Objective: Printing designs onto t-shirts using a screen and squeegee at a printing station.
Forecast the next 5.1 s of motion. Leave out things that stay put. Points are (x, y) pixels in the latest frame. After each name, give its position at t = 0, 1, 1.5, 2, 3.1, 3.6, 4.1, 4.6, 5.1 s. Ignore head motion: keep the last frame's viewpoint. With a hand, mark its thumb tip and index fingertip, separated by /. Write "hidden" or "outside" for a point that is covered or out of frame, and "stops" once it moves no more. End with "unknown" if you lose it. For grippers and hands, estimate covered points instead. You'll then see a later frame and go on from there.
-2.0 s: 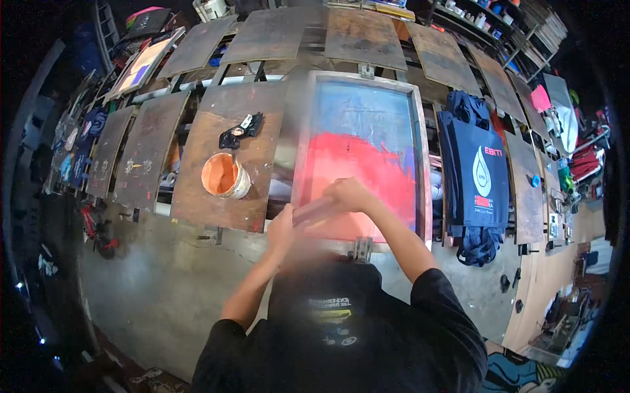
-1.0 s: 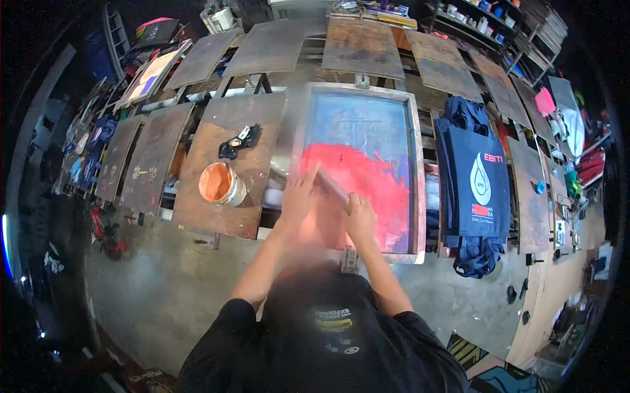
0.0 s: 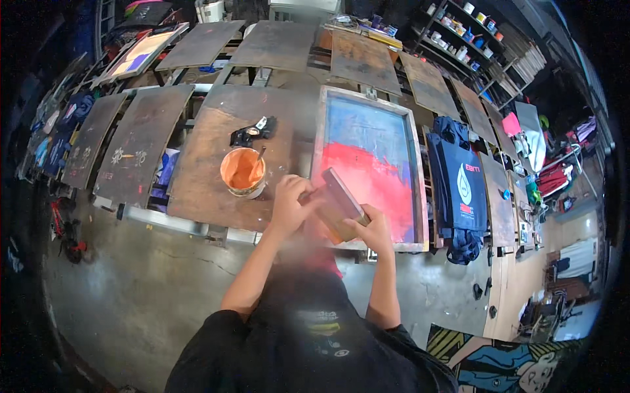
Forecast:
wooden squeegee: (339, 201) (312, 215) (348, 197) (346, 176) (322, 186) stops
left hand: (323, 203)/(311, 193) (300, 197)/(284, 199) (290, 182)/(296, 188) (257, 190)/(266, 198) (297, 204)/(298, 210) (292, 210)/(291, 217) (284, 213)/(280, 221) (277, 210)/(272, 219) (284, 214)/(280, 220)
right hand: (347, 222)/(353, 214) (322, 223)/(333, 217) (352, 210)/(358, 214) (344, 191)/(354, 189) (352, 224)/(358, 219) (415, 229)/(426, 222) (413, 233)/(423, 221) (416, 232)/(425, 220) (419, 230)/(426, 219)

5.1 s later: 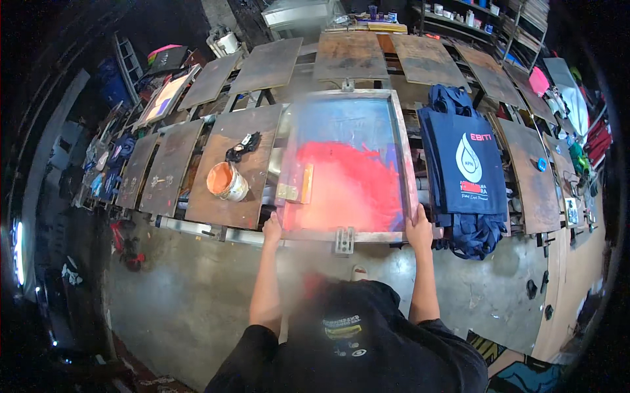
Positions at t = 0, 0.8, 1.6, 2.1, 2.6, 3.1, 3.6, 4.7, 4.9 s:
wooden squeegee: (294, 183) (294, 183) (295, 177) (260, 179) (190, 268) (183, 323) (155, 291) (134, 251) (129, 242)
printing screen with red and blue mesh: (345, 165) (359, 162) (348, 155) (317, 146) (201, 230) (173, 290) (147, 253) (130, 218) (127, 214)
left hand: (272, 211)/(276, 218) (281, 205)/(286, 218) (270, 205)/(276, 213) (236, 216)/(248, 223) (187, 302)/(206, 303) (193, 344)/(209, 351) (166, 312)/(179, 319) (134, 265)/(143, 270) (129, 257)/(135, 264)
right hand: (409, 219)/(421, 205) (410, 217)/(419, 223) (403, 212)/(412, 219) (398, 210)/(407, 205) (293, 255)/(308, 243) (240, 283)/(249, 276) (201, 243)/(210, 237) (170, 213)/(178, 210) (165, 211)/(172, 209)

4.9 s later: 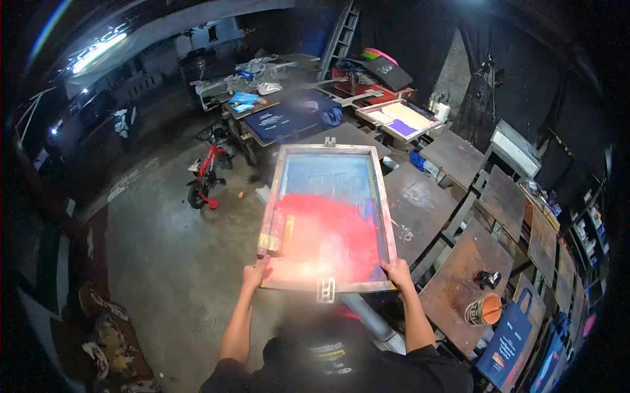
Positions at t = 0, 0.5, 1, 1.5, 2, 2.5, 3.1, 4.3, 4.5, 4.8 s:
wooden squeegee: (274, 232) (304, 190) (329, 163) (331, 156) (327, 162) stops
printing screen with red and blue mesh: (327, 215) (355, 188) (373, 179) (371, 180) (365, 181) (365, 185) (373, 182) stops
left hand: (268, 257)/(267, 271) (296, 210)/(288, 223) (315, 180)/(306, 189) (314, 169)/(308, 178) (308, 171)/(304, 178) (308, 179)/(304, 181) (322, 176)/(323, 175) (417, 368)/(405, 365) (436, 369)/(425, 370) (462, 376)/(458, 377)
right hand: (383, 265)/(388, 267) (392, 240)/(397, 242) (389, 235)/(395, 239) (373, 231)/(383, 241) (362, 235)/(370, 243) (362, 242)/(370, 246) (358, 242)/(368, 245) outside outside outside

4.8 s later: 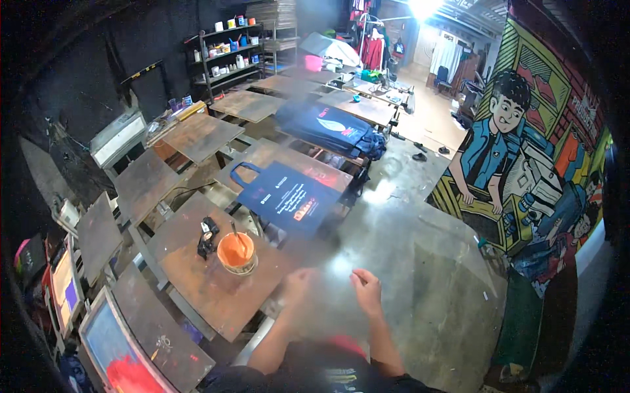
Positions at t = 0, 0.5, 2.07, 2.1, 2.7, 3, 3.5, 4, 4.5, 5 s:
navy tote bag with white text and orange print: (288, 199) (288, 199) (283, 189) (282, 189) (287, 174) (288, 167) (294, 170) (311, 202) (345, 337) (369, 373)
left hand: (314, 272)/(316, 273) (300, 248)/(290, 248) (280, 200)/(267, 199) (277, 199)/(265, 199) (259, 180)/(253, 178) (259, 169)/(254, 170) (266, 176)/(266, 184) (270, 241)/(274, 239) outside outside
right hand: (354, 277)/(354, 273) (359, 219)/(359, 218) (326, 190)/(325, 187) (324, 190)/(323, 186) (316, 159)/(318, 160) (310, 150)/(310, 152) (304, 143)/(303, 142) (358, 171)/(357, 169) (392, 274)/(393, 279) (353, 316)/(351, 320)

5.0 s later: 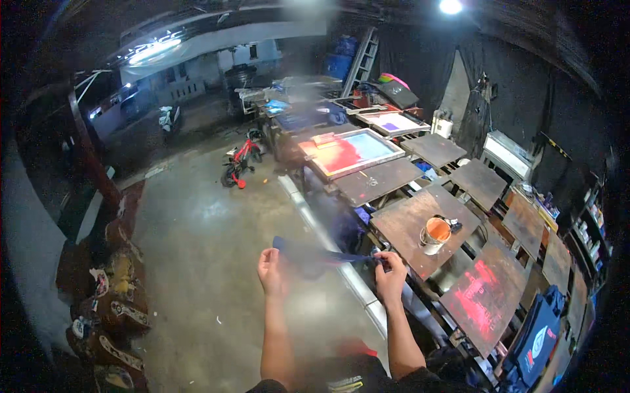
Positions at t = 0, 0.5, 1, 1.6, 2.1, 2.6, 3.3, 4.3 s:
navy tote bag with white text and orange print: (323, 258) (313, 241) (297, 202) (267, 181) (248, 175) (243, 153) (248, 146) (259, 118)
left hand: (272, 250)/(273, 250) (269, 225)/(269, 225) (261, 202)/(248, 199) (250, 192)/(238, 180) (230, 180)/(230, 183) (220, 147)/(223, 150) (230, 135)/(233, 138) (256, 118)/(253, 117)
right hand: (379, 264)/(379, 256) (353, 221)/(356, 215) (325, 190)/(326, 186) (287, 161)/(287, 157) (272, 154)/(274, 150) (270, 135)/(271, 136) (271, 135)/(272, 135) (268, 110)/(266, 109)

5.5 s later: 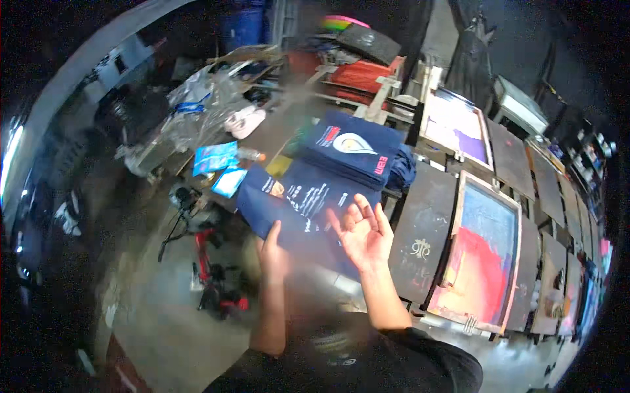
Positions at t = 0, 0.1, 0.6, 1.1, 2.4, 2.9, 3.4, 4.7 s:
navy tote bag with white text and orange print: (300, 208) (298, 205) (267, 126) (309, 206) (320, 207) stops
left hand: (280, 223)/(270, 209) (277, 211)/(269, 197) (237, 141)/(251, 130) (275, 207)/(280, 206) (276, 211)/(273, 210) (276, 214)/(267, 203) (324, 241)/(329, 220) (318, 241)/(325, 219)
right hand: (380, 205)/(362, 197) (378, 202)/(360, 195) (357, 211)/(363, 195) (328, 240)/(328, 244) (354, 250)/(366, 253) (353, 253)/(362, 256) (352, 252)/(362, 257) (359, 219)/(370, 221)

